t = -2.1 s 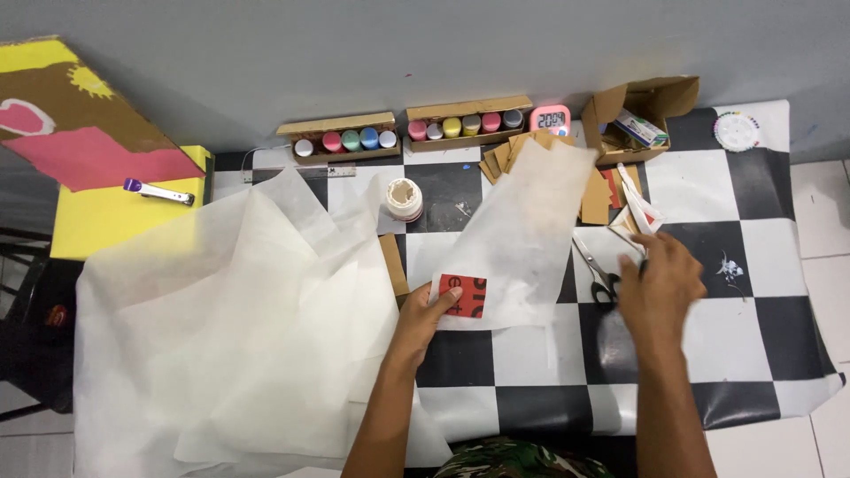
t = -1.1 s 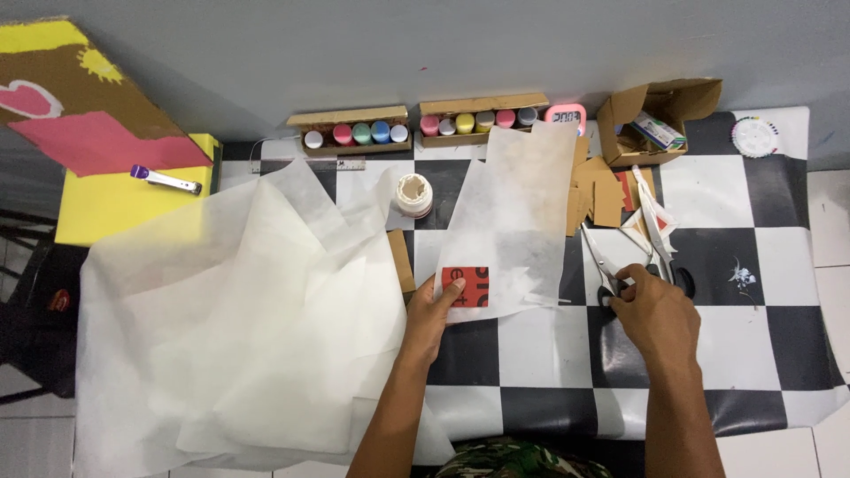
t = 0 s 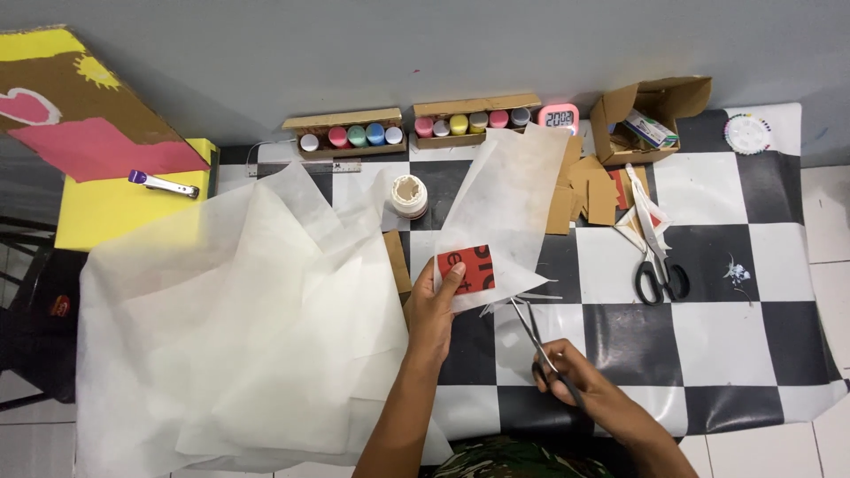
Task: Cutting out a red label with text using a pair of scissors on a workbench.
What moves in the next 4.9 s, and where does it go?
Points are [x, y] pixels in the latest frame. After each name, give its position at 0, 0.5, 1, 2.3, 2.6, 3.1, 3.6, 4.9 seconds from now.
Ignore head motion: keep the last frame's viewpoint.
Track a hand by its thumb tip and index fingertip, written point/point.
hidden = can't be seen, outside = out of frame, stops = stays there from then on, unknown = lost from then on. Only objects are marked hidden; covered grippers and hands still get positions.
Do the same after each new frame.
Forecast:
red label with black text: [466, 271] [467, 275] [467, 277] [469, 279] [468, 278] [472, 280] [473, 283] [481, 291]
strip of translucent white sheet: [502, 215] [503, 217] [503, 218] [504, 220] [503, 221] [511, 221] [515, 221] [531, 230]
black-handled scissors: [541, 351] [525, 336] [524, 332] [523, 330] [523, 330] [526, 328] [527, 326] [530, 321]
left hand: [460, 262]/[463, 253] [461, 269]/[462, 257] [463, 271]/[467, 260] [464, 273]/[465, 262] [463, 271]/[464, 259] [468, 273]/[469, 260] [469, 275]/[472, 265] [476, 282]/[480, 277]
right hand: [548, 382]/[539, 368] [518, 358]/[504, 341] [519, 351]/[506, 338] [516, 354]/[509, 340] [517, 354]/[509, 338] [519, 351]/[511, 336] [519, 350]/[512, 334] [520, 347]/[518, 329]

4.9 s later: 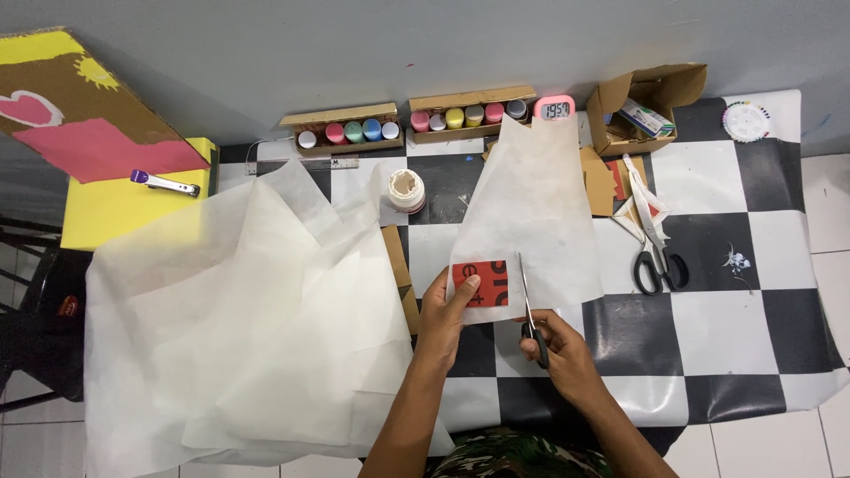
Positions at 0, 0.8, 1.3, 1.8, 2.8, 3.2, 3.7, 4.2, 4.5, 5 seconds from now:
red label with black text: [481, 284] [470, 280] [488, 296] [499, 287] [458, 282] [459, 284] [457, 284] [464, 283] stops
strip of translucent white sheet: [530, 223] [510, 217] [535, 229] [543, 234] [521, 235] [524, 235] [530, 240] [547, 279] stops
black-handled scissors: [530, 315] [545, 332] [553, 294] [559, 290] [502, 329] [504, 322] [505, 321] [551, 344] [542, 338] [539, 333]
left hand: [475, 275]/[480, 270] [464, 271]/[469, 265] [489, 287]/[491, 284] [464, 289]/[489, 264] [461, 282]/[454, 271] [462, 284]/[455, 273] [460, 283]/[454, 271] [469, 286]/[469, 269] [473, 286]/[467, 269] [477, 286]/[472, 268]
right hand: [520, 340]/[518, 323] [535, 368]/[523, 339] [508, 309]/[529, 293] [515, 297]/[536, 283] [492, 341]/[485, 349] [489, 331]/[482, 339] [490, 333]/[488, 340] [559, 377]/[547, 376] [544, 375]/[539, 366] [540, 373]/[521, 354]

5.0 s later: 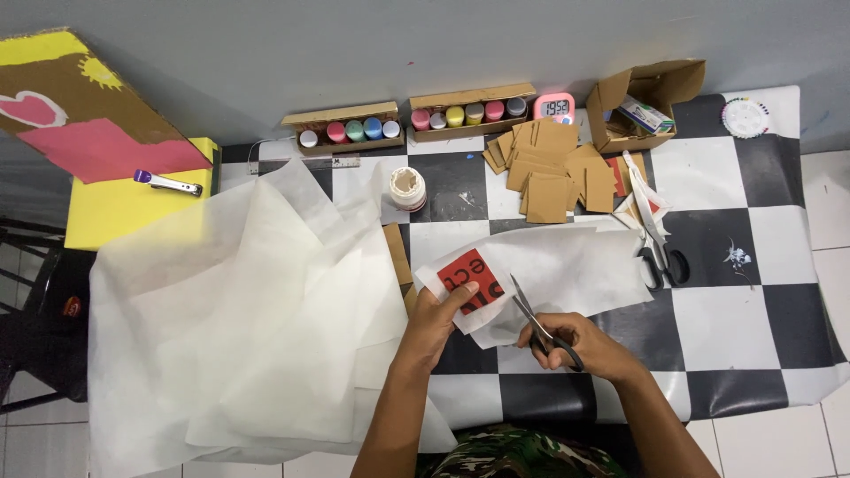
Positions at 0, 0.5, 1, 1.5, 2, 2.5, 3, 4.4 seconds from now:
black-handled scissors: [541, 328] [539, 323] [537, 321] [534, 319] [531, 314] [528, 307] [528, 303] [526, 282]
right hand: [542, 366]/[523, 349] [537, 364]/[527, 343] [530, 357]/[527, 341] [528, 358]/[528, 341] [523, 351]/[524, 337] [521, 345]/[522, 331] [516, 336]/[522, 325] [500, 308]/[508, 289]

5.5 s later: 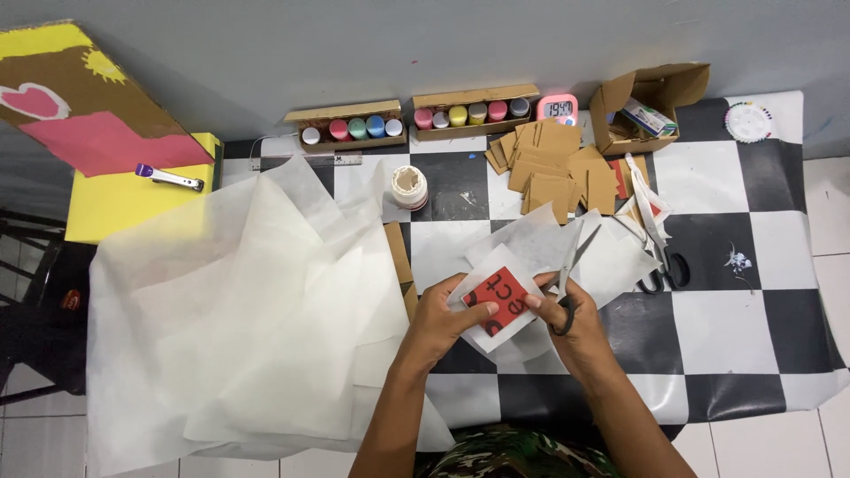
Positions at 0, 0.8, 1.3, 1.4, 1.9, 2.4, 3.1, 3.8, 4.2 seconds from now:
red label with black text: [497, 301] [493, 306] [503, 290] [498, 289] [496, 284] [461, 266] [450, 261] stops
black-handled scissors: [564, 279] [578, 276] [561, 277] [554, 276] [552, 270] [534, 291] [501, 316] stops
left hand: [505, 311]/[499, 297] [499, 313]/[497, 298] [503, 294]/[493, 274] [508, 291]/[502, 281] [503, 293]/[498, 278] [468, 274]/[461, 262] [454, 271]/[443, 253] [456, 268]/[451, 254] [456, 269]/[450, 256]
right hand: [518, 296]/[526, 282] [536, 301]/[542, 285] [510, 299]/[524, 280] [504, 298]/[520, 278] [500, 292]/[519, 270] [500, 314]/[512, 288] [476, 345]/[482, 323] [482, 341]/[487, 321] [482, 338]/[487, 321]

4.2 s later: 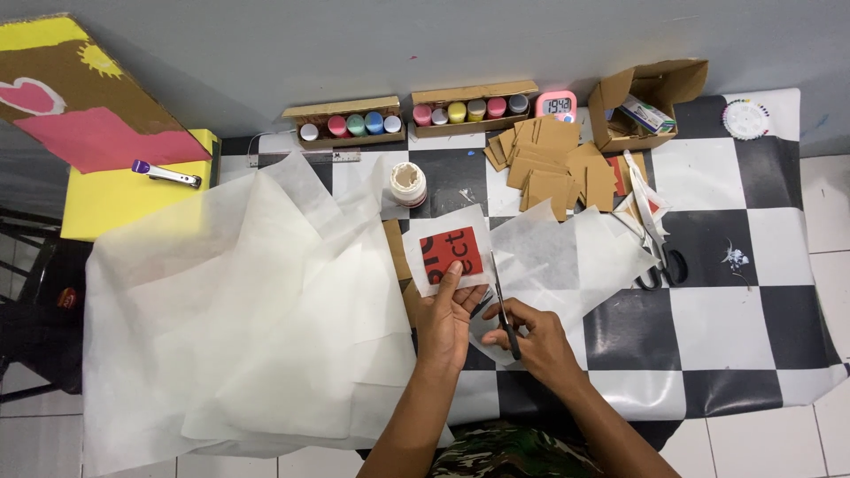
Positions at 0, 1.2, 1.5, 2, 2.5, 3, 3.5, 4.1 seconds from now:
red label with black text: [450, 255] [456, 260] [460, 262] [455, 262] [464, 264] [462, 264] [465, 265] [459, 261]
black-handled scissors: [502, 308] [505, 304] [507, 299] [507, 302] [509, 295] [509, 294] [513, 290] [514, 302]
left hand: [457, 266]/[451, 253] [463, 269]/[455, 254] stops
right hand: [482, 336]/[487, 319] [484, 328]/[491, 315] [482, 325]/[492, 311] [481, 328]/[489, 308] [486, 319]/[497, 308] [488, 315]/[499, 309] [486, 307]/[495, 303] [480, 331]/[489, 304]

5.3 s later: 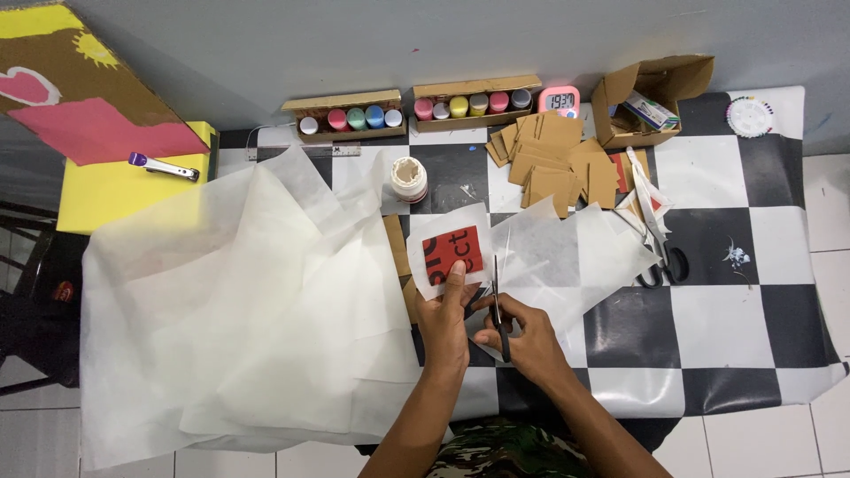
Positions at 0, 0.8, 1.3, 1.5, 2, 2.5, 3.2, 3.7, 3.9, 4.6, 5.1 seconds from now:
black-handled scissors: [498, 308] [499, 303] [498, 301] [501, 302] [501, 300] [503, 298] [508, 295] [511, 290] [515, 287] [494, 308] [494, 306]
left hand: [459, 267]/[439, 245] [459, 263]/[439, 243] [455, 263]/[437, 245] [460, 264]/[440, 245] [459, 266]/[441, 245] [463, 265]/[449, 246] [474, 269]/[462, 252] [477, 271]/[466, 252] [473, 267]/[460, 246] [450, 259]/[431, 236] [449, 257]/[432, 236]
right hand: [469, 334]/[476, 311] [474, 328]/[480, 311] [474, 327]/[479, 312] [474, 328]/[481, 311] [476, 325]/[481, 309] [477, 321]/[483, 306] [477, 317]/[489, 310] [481, 307]/[495, 309] [479, 308]/[495, 302] [465, 338]/[471, 311] [465, 335]/[473, 308]

